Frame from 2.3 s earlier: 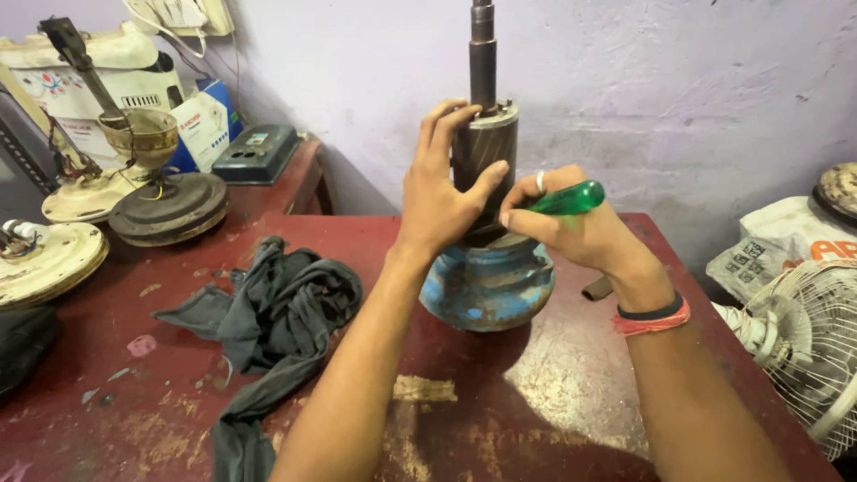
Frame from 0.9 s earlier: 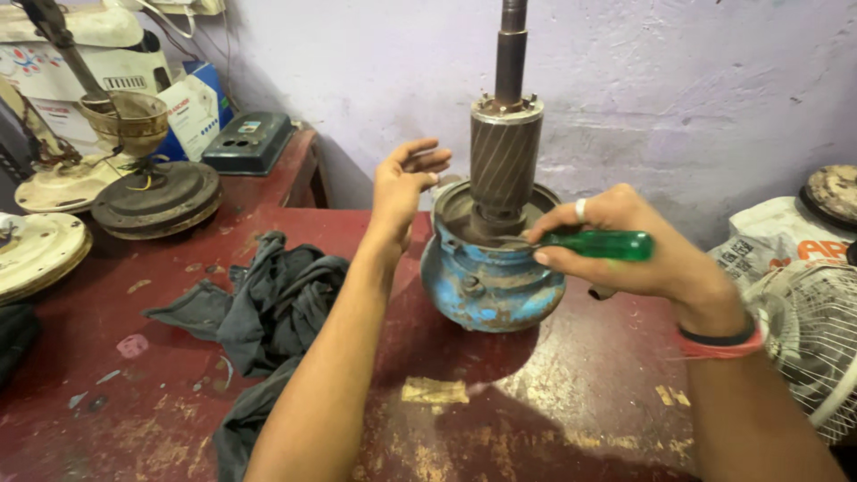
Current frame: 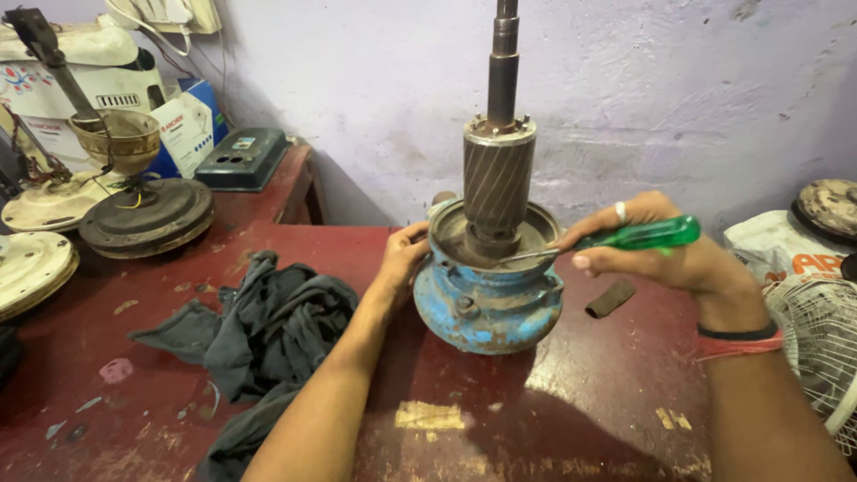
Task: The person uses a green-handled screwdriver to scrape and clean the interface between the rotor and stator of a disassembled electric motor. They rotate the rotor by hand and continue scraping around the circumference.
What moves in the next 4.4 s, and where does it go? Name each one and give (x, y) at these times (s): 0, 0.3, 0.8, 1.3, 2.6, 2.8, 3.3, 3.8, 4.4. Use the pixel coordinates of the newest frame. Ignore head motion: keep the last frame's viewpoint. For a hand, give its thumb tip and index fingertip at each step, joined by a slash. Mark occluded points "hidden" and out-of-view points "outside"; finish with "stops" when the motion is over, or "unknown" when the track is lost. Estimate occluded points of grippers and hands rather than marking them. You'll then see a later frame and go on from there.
green-handled screwdriver: (609, 241) (627, 231) (623, 239) (600, 250) (570, 193) (576, 194) (576, 197) (595, 204) (623, 196)
left hand: (438, 239)/(444, 227) (438, 237)/(445, 227) (438, 238)/(445, 229) (439, 237)/(446, 228) (531, 233)/(548, 208) (531, 231)/(547, 212) (511, 220)/(519, 204) (453, 203)/(466, 192) (446, 204)/(463, 197)
right hand: (584, 266)/(567, 244) (592, 249)/(580, 237) (586, 254)/(578, 253) (559, 243)/(552, 246) (544, 218)/(546, 191) (547, 218)/(554, 192) (550, 219)/(551, 196) (536, 251)/(539, 235) (558, 245)/(553, 229)

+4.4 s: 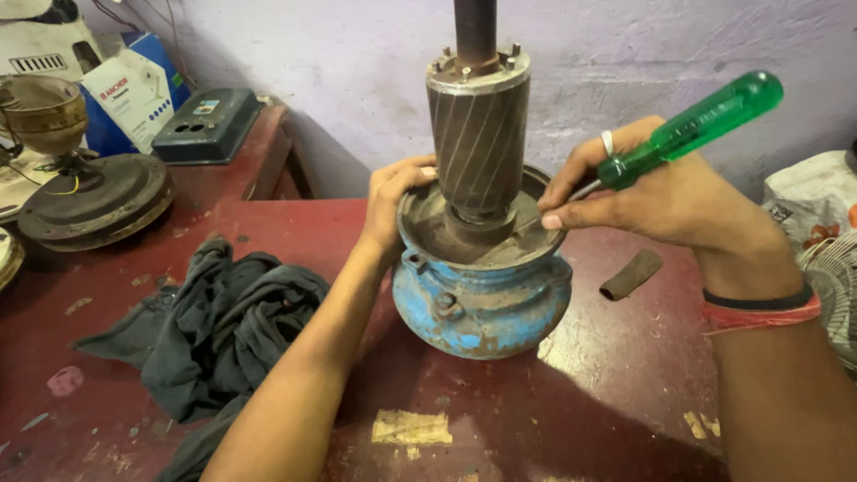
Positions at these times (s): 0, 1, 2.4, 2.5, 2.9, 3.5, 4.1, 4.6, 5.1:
green-handled screwdriver: (647, 154) (622, 108) (612, 105) (611, 104) (600, 102) (600, 110) (597, 110) (600, 112) (605, 105)
right hand: (556, 224)/(550, 203) (546, 157)/(552, 152) (541, 153)/(562, 151) (537, 156)/(560, 152) (539, 156)/(563, 137) (537, 154)/(566, 134) (535, 157)/(563, 141) (534, 158)/(562, 143) (533, 148)/(566, 140)

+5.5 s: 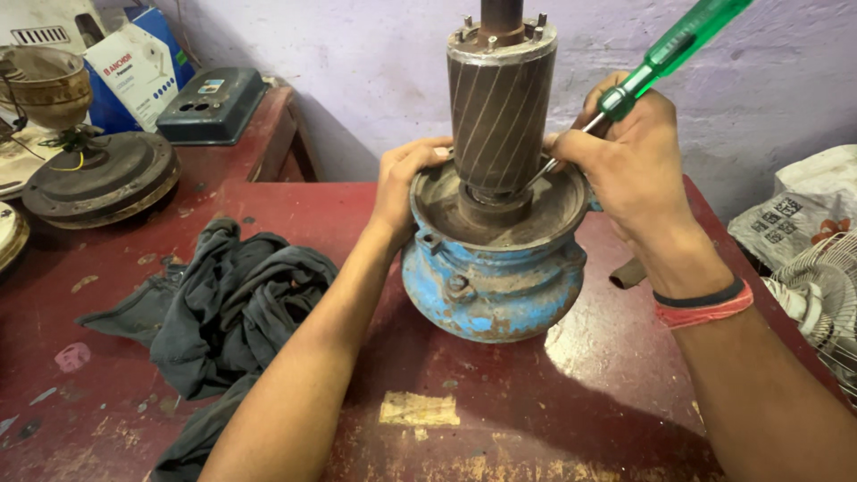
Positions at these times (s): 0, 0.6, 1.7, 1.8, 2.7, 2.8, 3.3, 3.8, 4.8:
green-handled screwdriver: (632, 88) (636, 89) (641, 103) (647, 101) (672, 134) (659, 135) (645, 142) (656, 133) (648, 143)
right hand: (550, 134)/(582, 130) (555, 129)/(586, 124) (551, 135)/(585, 132) (553, 139)/(585, 134) (561, 150)/(585, 164) (562, 148)/(585, 162) (555, 144)/(579, 166) (561, 146)/(585, 163) (551, 157)/(558, 161)

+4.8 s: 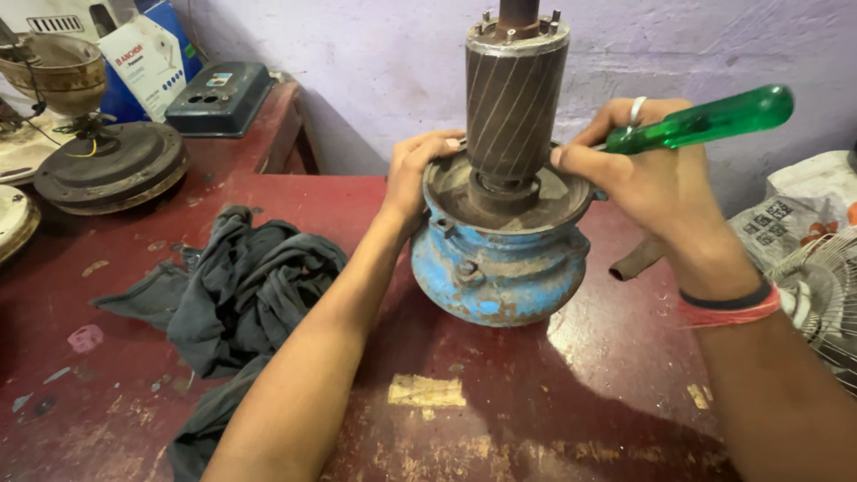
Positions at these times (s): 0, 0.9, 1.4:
green-handled screwdriver: (656, 137) (631, 198) (601, 229)
left hand: (446, 146)/(467, 137) (466, 110)/(467, 31) (469, 137)/(480, 94)
right hand: (563, 149)/(570, 154) (578, 215)/(562, 199) (555, 236)/(556, 212)

